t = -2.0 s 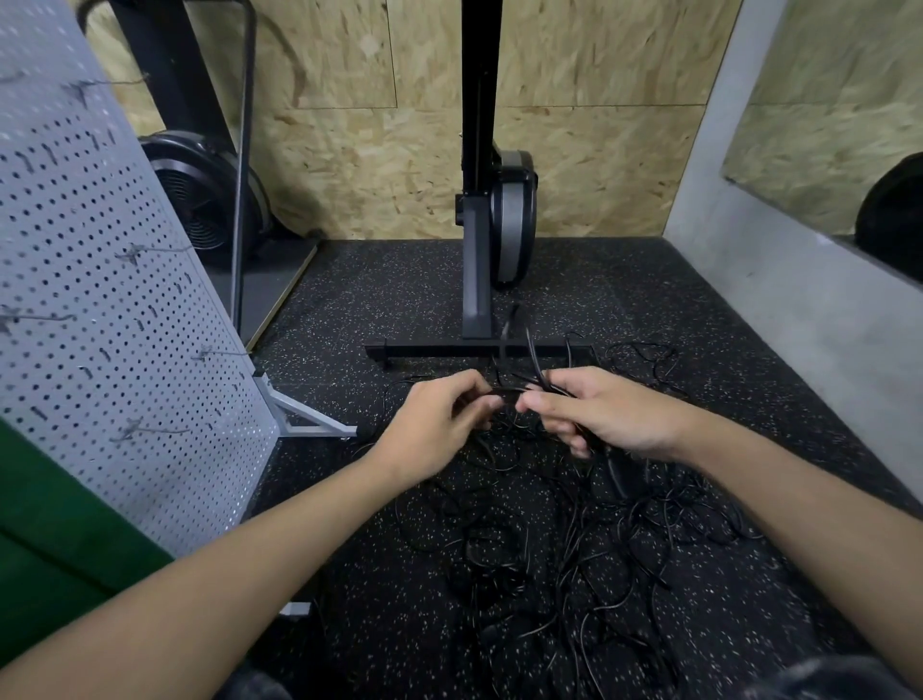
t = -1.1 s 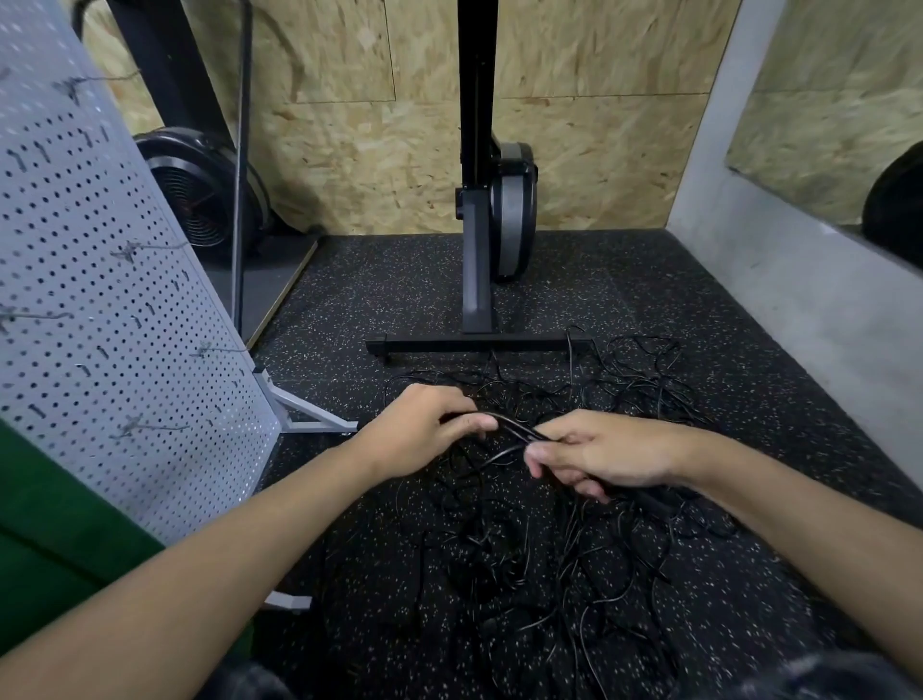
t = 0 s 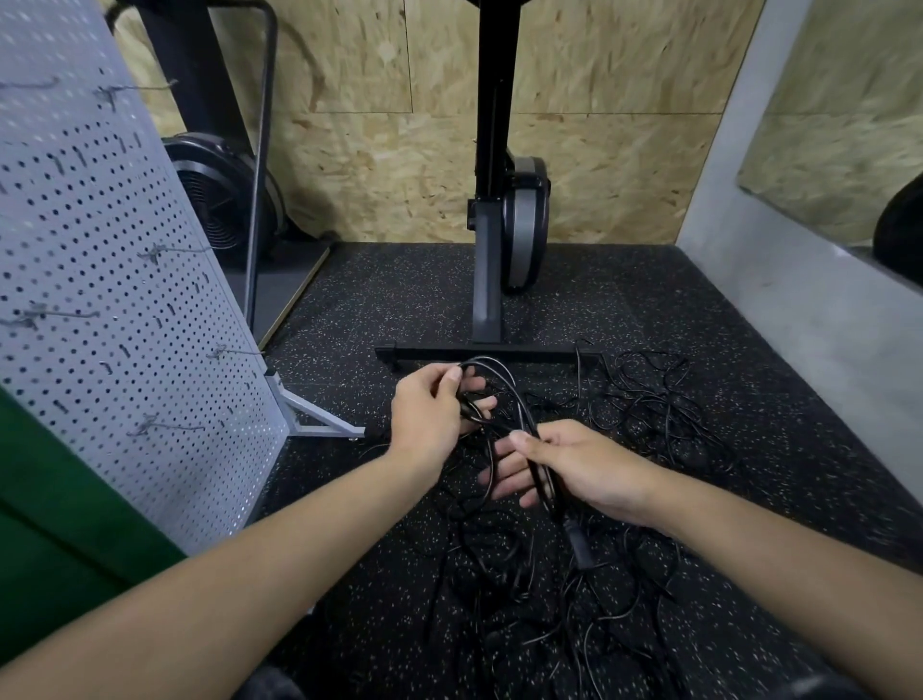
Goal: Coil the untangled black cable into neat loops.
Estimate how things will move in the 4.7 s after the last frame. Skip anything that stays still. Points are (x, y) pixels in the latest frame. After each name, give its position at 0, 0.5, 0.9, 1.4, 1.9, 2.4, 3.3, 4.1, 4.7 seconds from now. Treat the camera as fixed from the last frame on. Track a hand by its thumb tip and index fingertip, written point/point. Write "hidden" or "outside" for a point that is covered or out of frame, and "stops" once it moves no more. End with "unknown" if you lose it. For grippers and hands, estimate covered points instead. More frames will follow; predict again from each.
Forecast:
thick black power cable: (528, 427) (578, 405) (598, 384) (589, 390) (554, 429) (592, 393) (600, 386) (589, 395) (606, 375)
left hand: (451, 373)/(472, 375) (500, 408)/(527, 422) (549, 488)/(542, 492) (531, 446)/(526, 457) (533, 407)/(503, 413) (508, 401)/(501, 372) (476, 429)/(477, 431) (506, 477)/(495, 468) (476, 459)/(501, 440)
right hand: (511, 432)/(490, 456) (551, 379)/(539, 401) (581, 373)/(566, 395) (577, 387)/(578, 413) (532, 444)/(545, 462) (573, 403)/(589, 432) (579, 386)/(590, 417) (563, 395)/(573, 427) (588, 374)/(594, 407)

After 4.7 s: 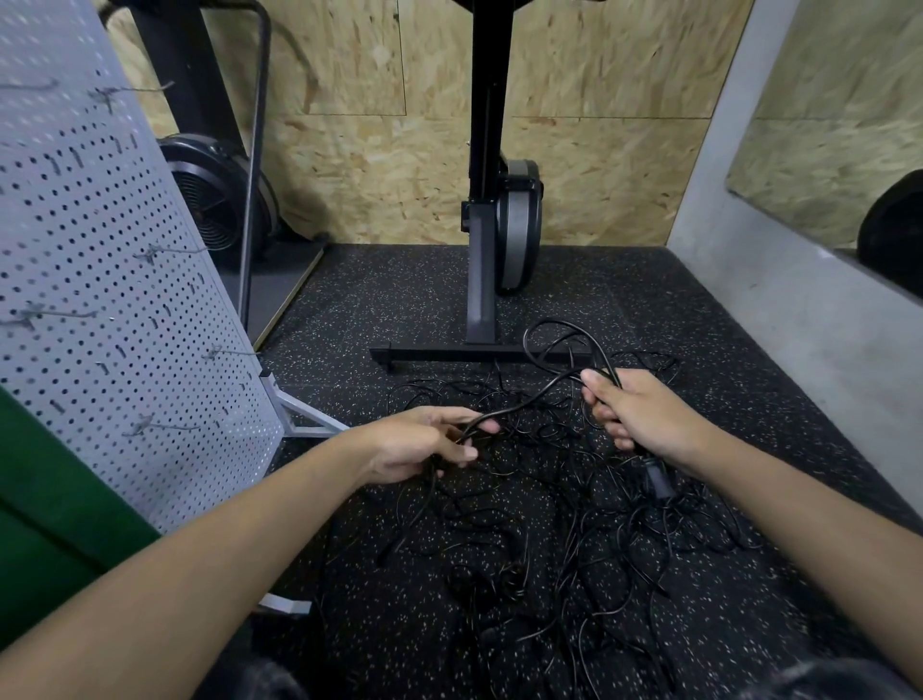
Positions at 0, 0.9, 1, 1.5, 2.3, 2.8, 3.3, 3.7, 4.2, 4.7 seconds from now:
thick black power cable: (598, 372) (609, 369) (617, 366) (618, 369) (622, 355) (636, 345) (621, 364) (638, 367) (604, 393) (567, 435)
left hand: (473, 456)/(497, 437) (499, 432)/(474, 452) (489, 444)/(475, 448) (484, 404)/(487, 423) (469, 410)/(454, 427) (439, 458)/(441, 450) (456, 395)/(452, 420) (438, 374)/(458, 381) (425, 354)/(434, 394) (526, 402)/(527, 437)
right hand: (581, 372)/(587, 404) (594, 367)/(602, 402) (599, 361)/(606, 398) (598, 365)/(589, 398) (600, 342)/(599, 379) (613, 338)/(615, 372) (607, 356)/(615, 400) (627, 355)/(628, 398) (598, 363)/(600, 412) (541, 394)/(534, 432)

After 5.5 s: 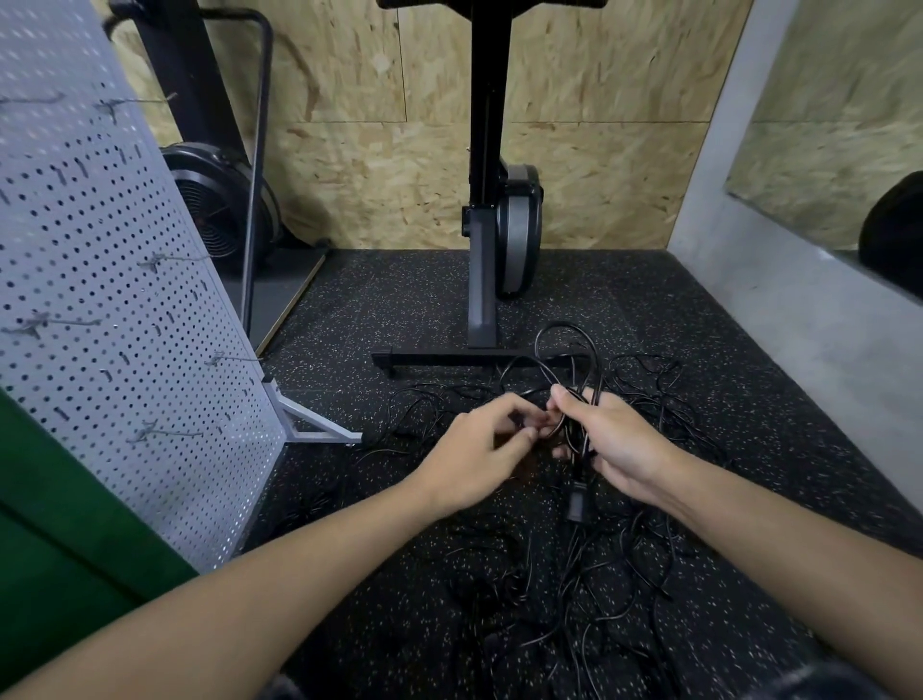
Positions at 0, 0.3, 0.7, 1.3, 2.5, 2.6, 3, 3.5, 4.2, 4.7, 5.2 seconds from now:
thick black power cable: (580, 411) (570, 411) (561, 428) (549, 429) (575, 409) (565, 424) (548, 441) (540, 461) (529, 435) (526, 403) (546, 402)
left hand: (533, 430)/(547, 421) (518, 380)/(531, 410) (501, 397)/(500, 397) (470, 392)/(490, 394) (522, 432)/(527, 430) (526, 425)/(530, 414) (532, 428)/(529, 383) (508, 476)/(509, 455) (480, 466)/(473, 458) (472, 391)/(491, 393) (485, 397)/(490, 397)
right hand: (551, 389)/(542, 411) (547, 387)/(525, 412) (534, 414)/(522, 431) (522, 436)/(530, 470) (545, 389)/(562, 435) (532, 402)/(555, 445) (509, 455)/(513, 482) (534, 500)/(541, 496) (547, 444)/(563, 458) (525, 417)/(519, 422) (533, 403)/(526, 422)

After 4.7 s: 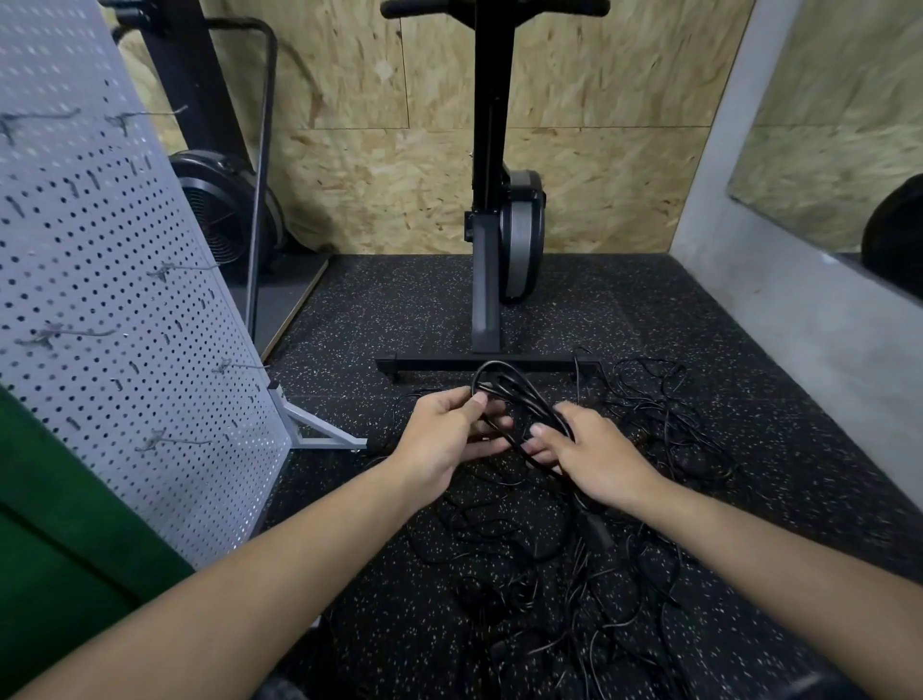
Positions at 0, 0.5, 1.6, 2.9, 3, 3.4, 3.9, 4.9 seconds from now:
thick black power cable: (534, 411) (554, 410) (555, 444) (565, 393) (572, 390) (566, 418) (494, 471) (556, 460)
left hand: (480, 399)/(499, 401) (493, 405)/(498, 405) (545, 437)/(549, 403) (514, 443)/(506, 483) (524, 453)/(508, 490) (561, 431)/(550, 438) (504, 427)/(489, 440) (553, 473)/(533, 472)
right hand: (533, 425)/(527, 430) (541, 411)/(534, 431) (533, 399)/(521, 445) (547, 410)/(542, 396) (561, 402)/(574, 391) (555, 417)/(575, 437) (502, 492)/(487, 493) (588, 474)/(569, 464)

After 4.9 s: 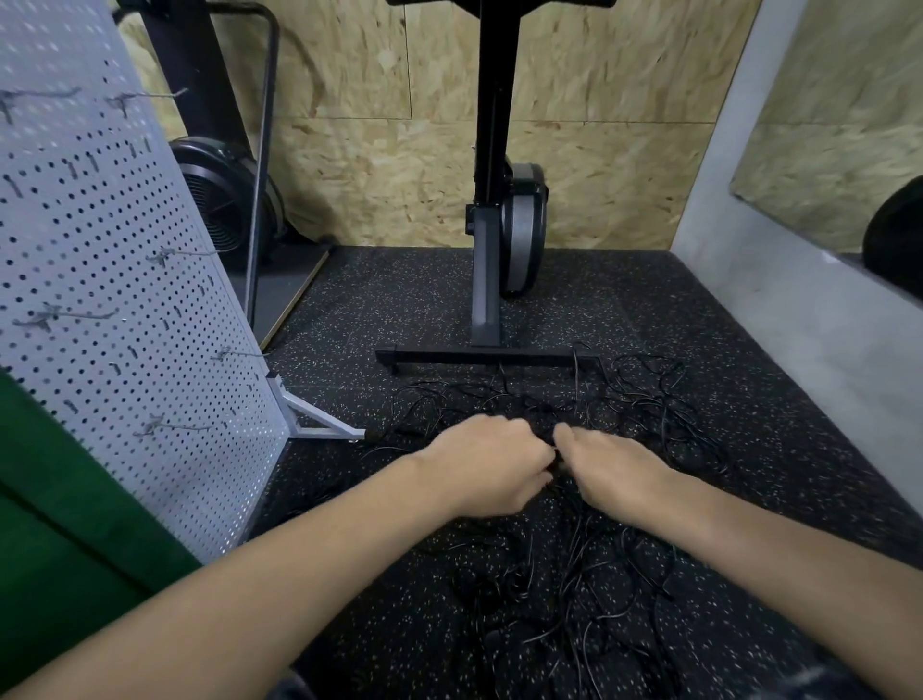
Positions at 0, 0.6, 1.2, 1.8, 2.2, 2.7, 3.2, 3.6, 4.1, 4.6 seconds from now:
thick black power cable: (554, 450) (503, 449) (559, 383) (562, 378) (561, 383) (558, 399) (554, 407) (534, 425) (527, 434) (543, 417)
left hand: (551, 463)/(531, 461) (505, 419)/(517, 421) (541, 403)/(551, 443) (540, 407)/(532, 376) (549, 403)/(538, 379) (549, 390)/(533, 401) (552, 395)/(520, 409) (523, 393)/(492, 419) (491, 382)/(507, 373) (479, 413)/(499, 381)
right hand: (586, 465)/(567, 455) (513, 469)/(511, 459) (554, 395)/(569, 407) (554, 383)/(550, 381) (547, 384)/(537, 377) (553, 374)/(545, 385) (548, 377)/(537, 375) (532, 399)/(512, 382) (516, 403)/(501, 379) (536, 437)/(540, 434)

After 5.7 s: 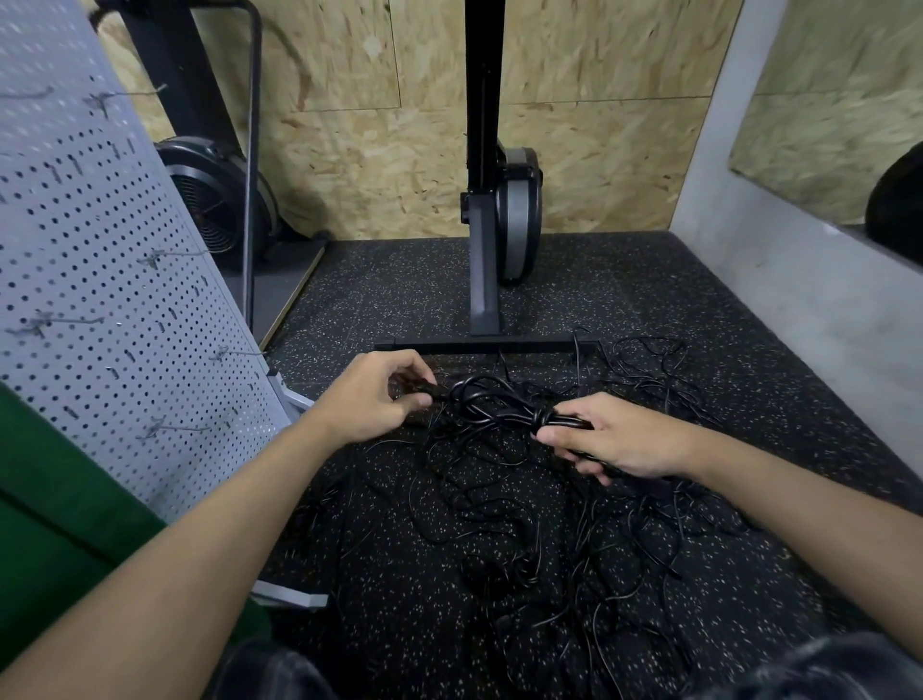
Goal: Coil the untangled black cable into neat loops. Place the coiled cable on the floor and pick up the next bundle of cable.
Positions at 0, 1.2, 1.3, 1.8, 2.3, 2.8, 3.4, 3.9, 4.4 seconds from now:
thick black power cable: (526, 413) (447, 458) (408, 458) (306, 457) (318, 474) (321, 503) (327, 506) (327, 506) hidden
small bundle of thin black cable: (499, 576) (499, 576) (499, 576) (499, 576) (499, 576) (499, 576) (488, 581) (496, 546) (530, 391)
left hand: (427, 400)/(432, 388) (422, 495)/(419, 453) (399, 497)/(391, 452) (323, 470)/(292, 468) (335, 491)/(308, 493) (350, 504)/(349, 493) (463, 572)/(470, 543) (493, 549)/(492, 542) (526, 393)/(528, 388)
right hand: (536, 432)/(564, 450) (486, 490)/(469, 421) (481, 499)/(458, 421) (431, 477)/(415, 426) (430, 503)/(422, 465) (482, 543)/(478, 508) (513, 592)/(506, 562) (504, 553)/(500, 542) (540, 385)/(539, 376)

